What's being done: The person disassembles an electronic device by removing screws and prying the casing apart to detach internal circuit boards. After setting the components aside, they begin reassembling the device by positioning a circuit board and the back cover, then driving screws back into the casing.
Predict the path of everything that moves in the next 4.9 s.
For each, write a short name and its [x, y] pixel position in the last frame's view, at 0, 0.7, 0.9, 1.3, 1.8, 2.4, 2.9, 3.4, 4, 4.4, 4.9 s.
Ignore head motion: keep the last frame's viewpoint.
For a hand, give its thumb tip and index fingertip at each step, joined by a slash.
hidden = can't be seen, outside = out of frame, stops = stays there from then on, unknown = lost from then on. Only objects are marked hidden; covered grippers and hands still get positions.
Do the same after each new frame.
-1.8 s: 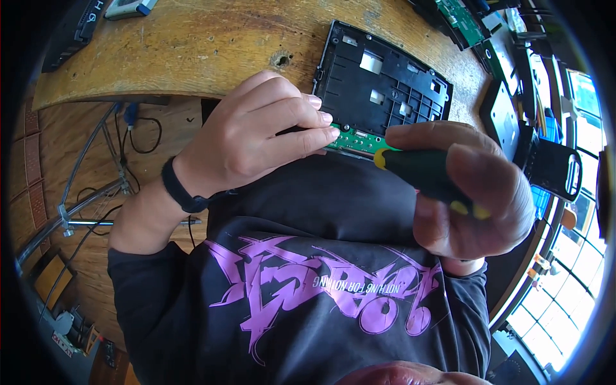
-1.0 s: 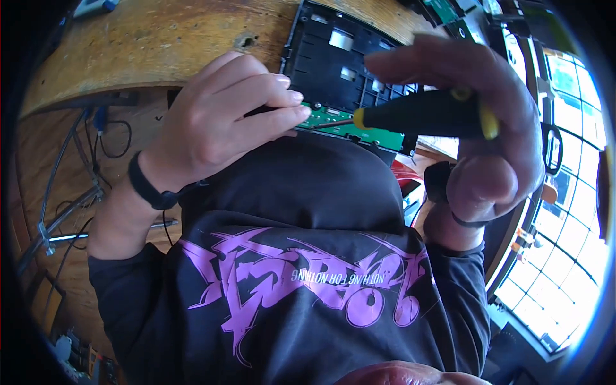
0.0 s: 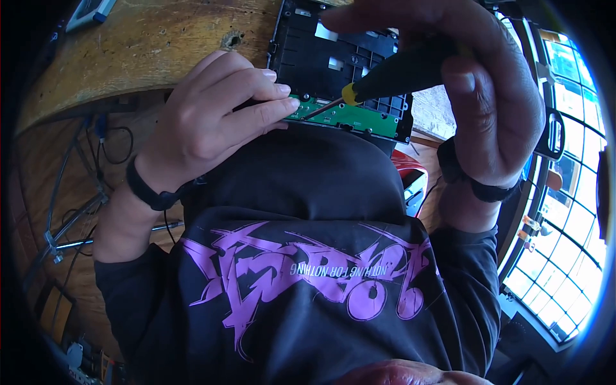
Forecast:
green and yellow screwdriver: [371, 85] [369, 113] [369, 103] [417, 91] [471, 141] [448, 147] [461, 149] hidden hidden hidden hidden
black monitor front half with narrow green circuit board: [342, 69] [337, 66] [336, 67] [345, 70] [358, 74] [363, 74] [365, 72] [370, 73] stops
left hand: [271, 123]/[292, 104] [269, 122]/[286, 104] [268, 125]/[288, 104] [265, 123]/[289, 101] [302, 130]/[335, 114] [329, 120]/[374, 117] [333, 119]/[373, 118] [336, 120]/[374, 117] [342, 123]/[371, 117] stops
right hand: [465, 98]/outside [459, 128]/[393, 76] [479, 96]/[414, 38] [494, 78]/[465, 51] [532, 150]/[524, 124] [498, 150]/[500, 132] [516, 161]/[519, 134] [394, 148]/[401, 119] [394, 139]/[403, 139] [397, 145]/[402, 126] [399, 143]/[401, 132]

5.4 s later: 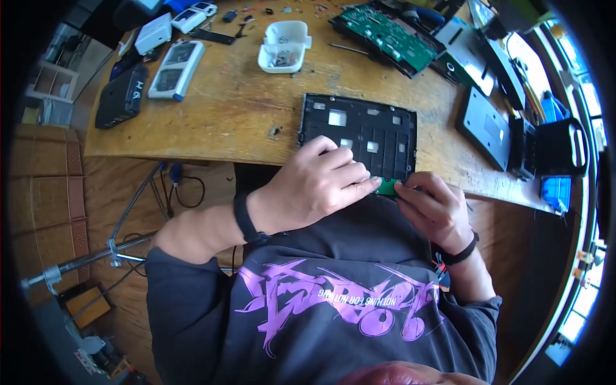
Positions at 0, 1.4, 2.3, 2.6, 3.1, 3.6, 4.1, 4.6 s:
black monitor front half with narrow green circuit board: [358, 142] [372, 153] stops
black monitor back cover marked HQ with main circuit board: [388, 37] [388, 37] [392, 37] [405, 32] [383, 76] [378, 136] [372, 144] [365, 149]
left hand: [353, 187]/[373, 180] [347, 195]/[367, 189] [334, 202]/[350, 183] [333, 199]/[340, 167] [315, 97]/[302, 53] [298, 112]/[313, 107] [304, 135]/[314, 130] [293, 134]/[308, 130]
right hand: [404, 201]/[399, 188] [442, 133]/[441, 126] [429, 51]/[422, 56] [453, 58]/[444, 57] [450, 107]/[446, 81] [443, 148]/[443, 135] [430, 164]/[428, 155] [427, 170]/[422, 156]

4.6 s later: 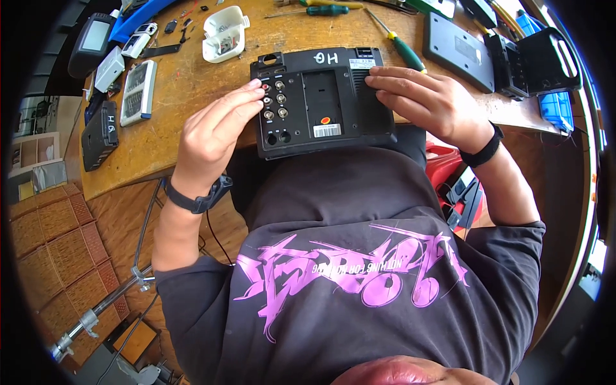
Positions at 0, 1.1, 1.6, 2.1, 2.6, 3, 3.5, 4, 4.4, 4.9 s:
black monitor front half with narrow green circuit board: [327, 153] [327, 152] [312, 114] [304, 77] [299, 61] [297, 71] [315, 92] [333, 128] [349, 130] [349, 130]
black monitor back cover marked HQ with main circuit board: [323, 102] [324, 105] [310, 83] [300, 51] [294, 19] [295, 34] [313, 65] [328, 80] [326, 84] [335, 82]
left hand: [248, 110]/[258, 102] [291, 153]/[275, 112] [267, 142]/[233, 83] [248, 105]/[223, 58] [230, 53]/[225, 31] [226, 79]/[228, 44] [251, 124]/[237, 61] [298, 144]/[281, 123] [303, 145]/[292, 115] [328, 146]/[331, 36]
right hand: [398, 105]/[386, 91] [403, 130]/[373, 95] [390, 115]/[384, 52] [377, 86]/[381, 31] [372, 40]/[374, 10] [388, 41]/[370, 19] [370, 96]/[366, 58] [406, 90]/[374, 61] [405, 99]/[374, 73] [414, 99]/[394, 67]

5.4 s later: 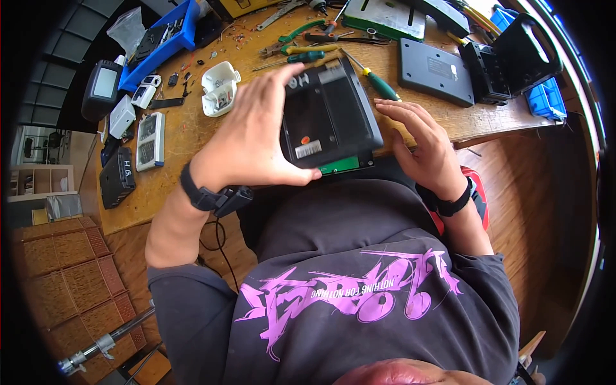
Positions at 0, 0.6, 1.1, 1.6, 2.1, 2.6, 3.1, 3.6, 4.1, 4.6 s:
black monitor front half with narrow green circuit board: [339, 166] [310, 137] [313, 143] [317, 123] [318, 141] [321, 179] [321, 168] [316, 166] stops
black monitor back cover marked HQ with main circuit board: [316, 116] [230, 109] [233, 123] [260, 116] [273, 119] [303, 124] [311, 125] [298, 129] [303, 127] [296, 125]
left hand: [304, 162]/[303, 63] [243, 151]/[198, 76] [245, 164]/[199, 94] [270, 159]/[218, 88] [282, 158]/[236, 88] [315, 162]/[272, 90] [320, 166]/[280, 92] [299, 168]/[271, 88] [308, 170]/[274, 92] [301, 169]/[275, 95]
right hand: [400, 133]/[382, 105] [377, 170]/[365, 134] [371, 188]/[379, 159] [347, 158]/[353, 149] [373, 159]/[359, 133] [361, 149]/[368, 98] [352, 155]/[366, 108] [356, 147]/[362, 107] [356, 146]/[361, 120] [356, 146]/[359, 122]

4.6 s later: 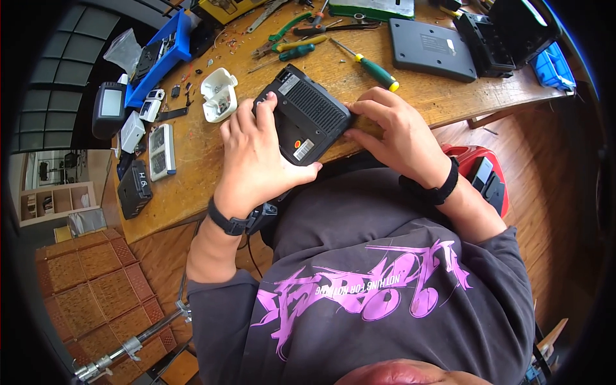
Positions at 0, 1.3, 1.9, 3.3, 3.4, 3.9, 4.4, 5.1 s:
black monitor front half with narrow green circuit board: [313, 159] [298, 168] [283, 126] [261, 120] [263, 120] [256, 107] [303, 182] [297, 184]
black monitor back cover marked HQ with main circuit board: [292, 120] [278, 128] [291, 144] [269, 138] [271, 138] [266, 131] [284, 137] [275, 140]
left hand: [303, 163]/[267, 94] [273, 176]/[227, 140] [268, 167]/[243, 149] [261, 151]/[219, 135] [261, 152]/[220, 136] [252, 137]/[213, 127] [238, 104]/[232, 103] [237, 102]/[252, 100]
right hand: [354, 135]/[354, 110] [343, 136]/[346, 117] [340, 135]/[335, 84] [298, 127]/[302, 78] [301, 131]/[307, 81] [294, 106]/[298, 70] [294, 69]/[306, 73] [327, 128]/[290, 80]

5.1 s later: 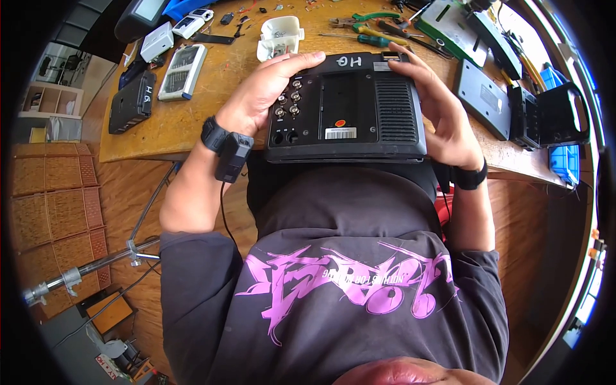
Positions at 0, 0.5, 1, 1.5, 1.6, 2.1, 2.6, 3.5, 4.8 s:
black monitor front half with narrow green circuit board: [345, 159] [345, 123] [342, 93] [341, 86] [341, 86] [344, 88] [345, 85] [351, 102] [334, 77]
black monitor back cover marked HQ with main circuit board: [342, 108] [345, 91] [343, 61] [341, 58] [340, 57] [342, 58] [343, 53] [349, 56] [384, 63]
left hand: [315, 54]/[326, 61] [282, 65]/[297, 65] [241, 67]/[282, 50] [287, 75]/[280, 54] [289, 75]/[280, 55] [287, 71]/[291, 60] [281, 71]/[292, 53] [239, 84]/[272, 82] [231, 53]/[263, 54]
right hand: [409, 122]/[396, 64] [406, 108]/[401, 73] [383, 103]/[390, 86] [382, 100]/[392, 90] [385, 97]/[392, 83] [456, 49]/[396, 58] [438, 56]/[403, 46] [423, 91]/[425, 100] [385, 114]/[406, 119]

